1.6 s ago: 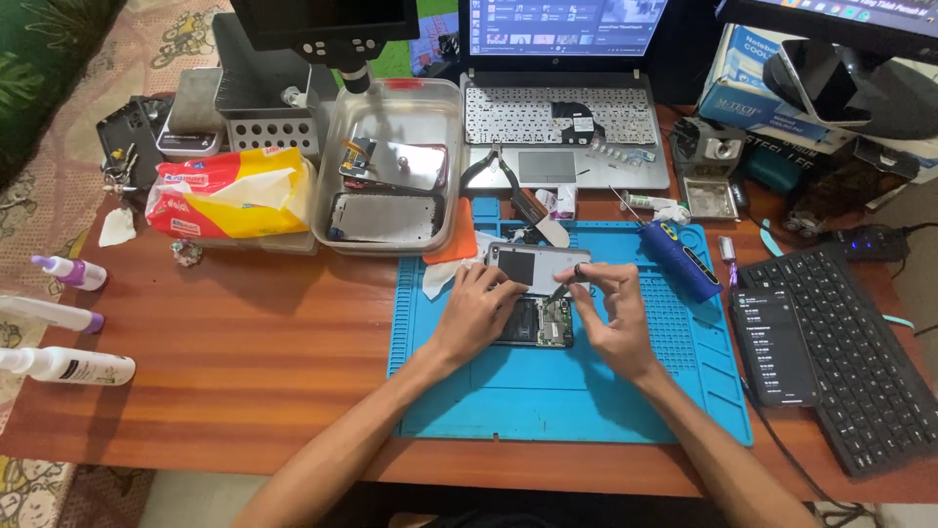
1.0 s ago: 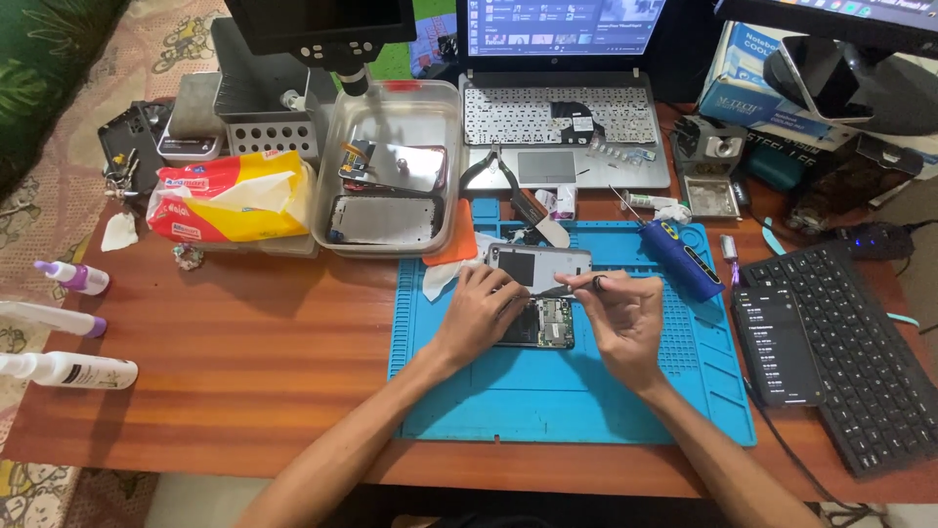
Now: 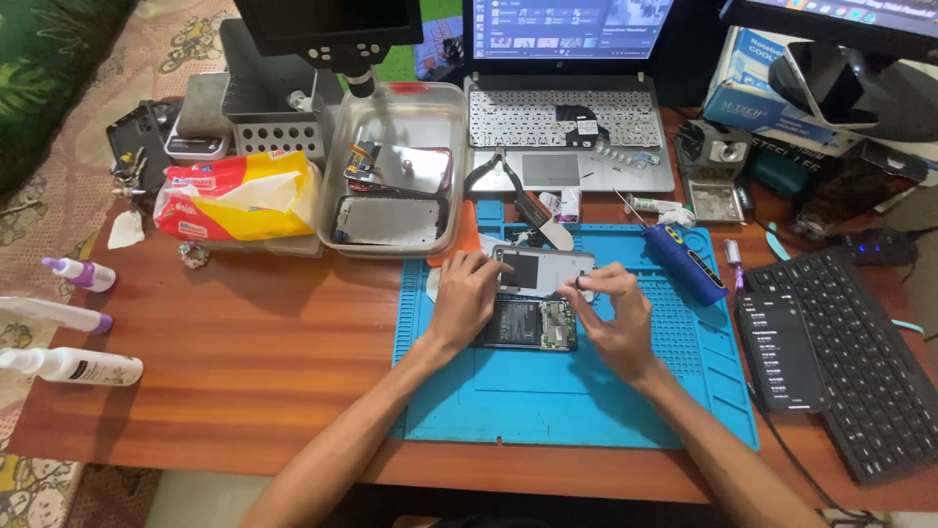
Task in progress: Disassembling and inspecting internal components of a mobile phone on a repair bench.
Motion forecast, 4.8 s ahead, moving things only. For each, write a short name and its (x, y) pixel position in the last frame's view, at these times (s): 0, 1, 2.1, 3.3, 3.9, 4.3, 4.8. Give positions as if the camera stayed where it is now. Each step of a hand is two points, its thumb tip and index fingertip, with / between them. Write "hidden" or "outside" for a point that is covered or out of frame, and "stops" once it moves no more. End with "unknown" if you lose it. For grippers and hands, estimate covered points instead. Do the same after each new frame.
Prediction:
thin dark metal tweezers: (575, 286) (559, 277) (584, 270) (556, 306) stops
left hand: (494, 277)/(509, 273) (512, 291)/(522, 284) (530, 320)/(516, 294) (538, 349)/(515, 299) stops
right hand: (569, 288)/(581, 282) (558, 285)/(566, 270) (584, 275)/(569, 256) (548, 328)/(546, 306) stops

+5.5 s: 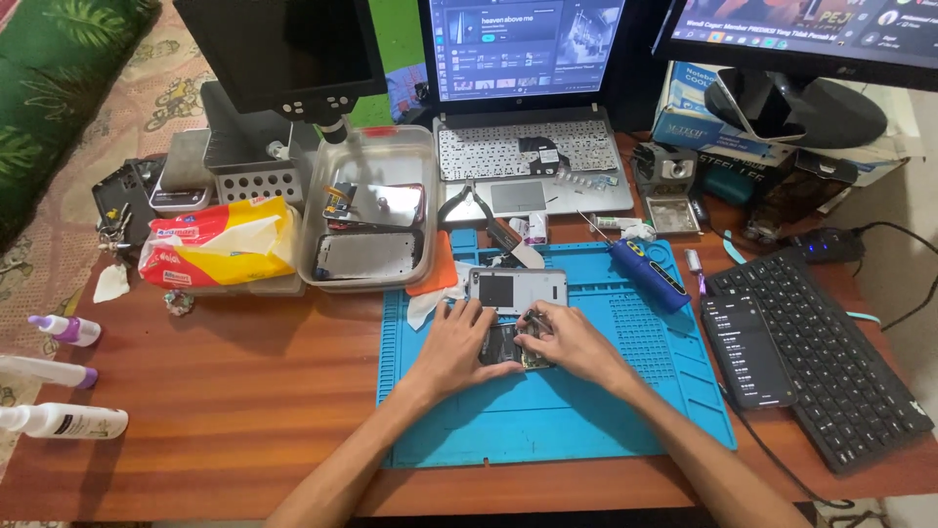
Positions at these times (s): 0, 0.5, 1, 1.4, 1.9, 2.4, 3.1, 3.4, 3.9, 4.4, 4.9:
thin dark metal tweezers: (531, 321) (530, 322) (530, 322) (533, 320) (552, 317) (547, 317) (513, 324) (515, 324) (522, 317) (577, 302) (580, 303)
left hand: (521, 371)/(495, 324) (521, 370)/(494, 325) (522, 370)/(494, 325) (522, 370)/(494, 326) (523, 370)/(495, 324) (521, 370)/(511, 334) (519, 368)/(497, 321) (518, 368)/(497, 320) (520, 370)/(499, 324) (508, 327)/(512, 327) (510, 334)/(513, 337)
right hand: (522, 343)/(520, 331) (523, 345)/(519, 329) (523, 346)/(521, 331) (523, 345)/(521, 332) (532, 322)/(524, 330) (535, 329)/(525, 327) (519, 336)/(526, 334) (518, 332)/(525, 330) (520, 329)/(525, 328) (548, 306)/(553, 321) (549, 305)/(551, 318)

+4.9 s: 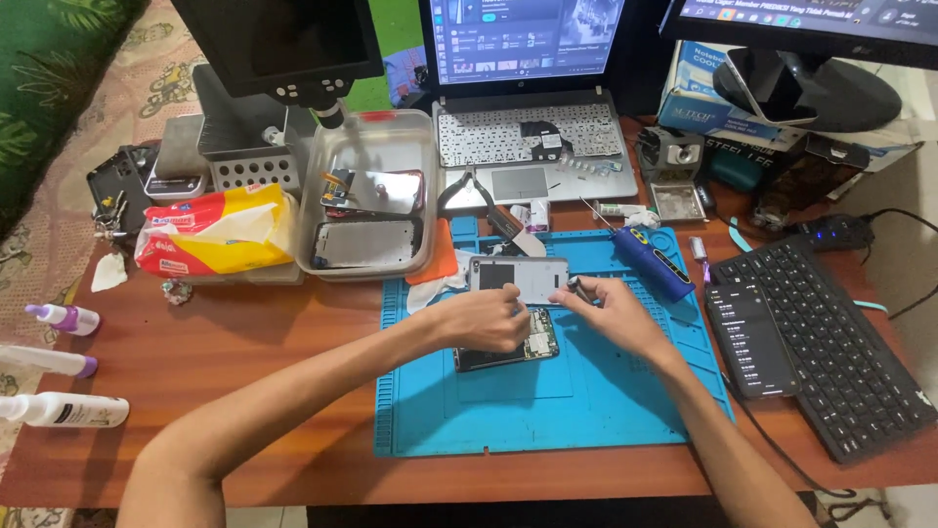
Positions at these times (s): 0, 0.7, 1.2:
thin dark metal tweezers: (582, 292) (579, 295) (594, 334)
right hand: (551, 294)/(553, 307) (551, 297)/(548, 296) (574, 288)/(571, 263)

